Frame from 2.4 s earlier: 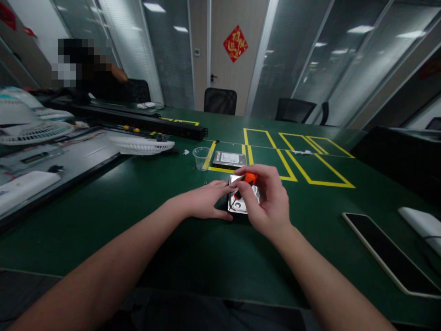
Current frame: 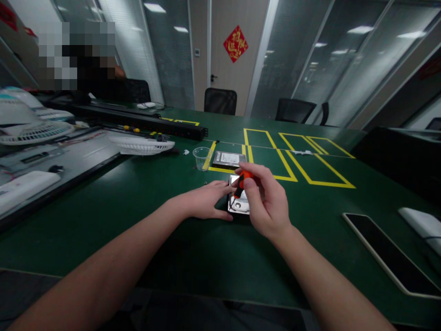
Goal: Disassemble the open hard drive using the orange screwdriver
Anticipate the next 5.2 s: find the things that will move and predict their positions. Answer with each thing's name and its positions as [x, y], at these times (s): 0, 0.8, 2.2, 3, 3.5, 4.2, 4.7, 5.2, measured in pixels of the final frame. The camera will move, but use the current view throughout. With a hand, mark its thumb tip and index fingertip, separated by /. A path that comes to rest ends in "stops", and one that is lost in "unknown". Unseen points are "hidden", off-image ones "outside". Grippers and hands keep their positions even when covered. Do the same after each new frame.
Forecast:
right hand: [245, 181]/[233, 167] [240, 185]/[231, 167] [236, 185]/[230, 169] [237, 185]/[235, 170] [244, 187]/[232, 169] [234, 188]/[231, 170] [235, 187]/[235, 174] [231, 189]/[228, 169]

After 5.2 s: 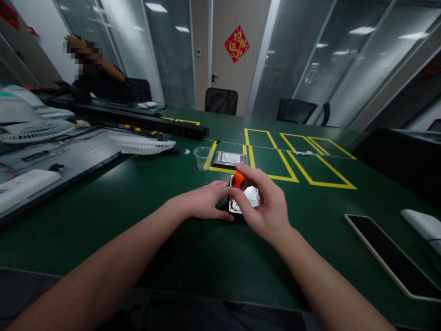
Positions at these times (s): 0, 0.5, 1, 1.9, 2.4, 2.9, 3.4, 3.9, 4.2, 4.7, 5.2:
right hand: [232, 189]/[229, 169] [232, 188]/[236, 172] [238, 189]/[229, 163] [234, 187]/[235, 172] [234, 187]/[231, 168] [235, 185]/[234, 169] [239, 186]/[234, 165] [240, 186]/[233, 160] [234, 185]/[235, 167] [237, 185]/[237, 165] [236, 186]/[232, 162]

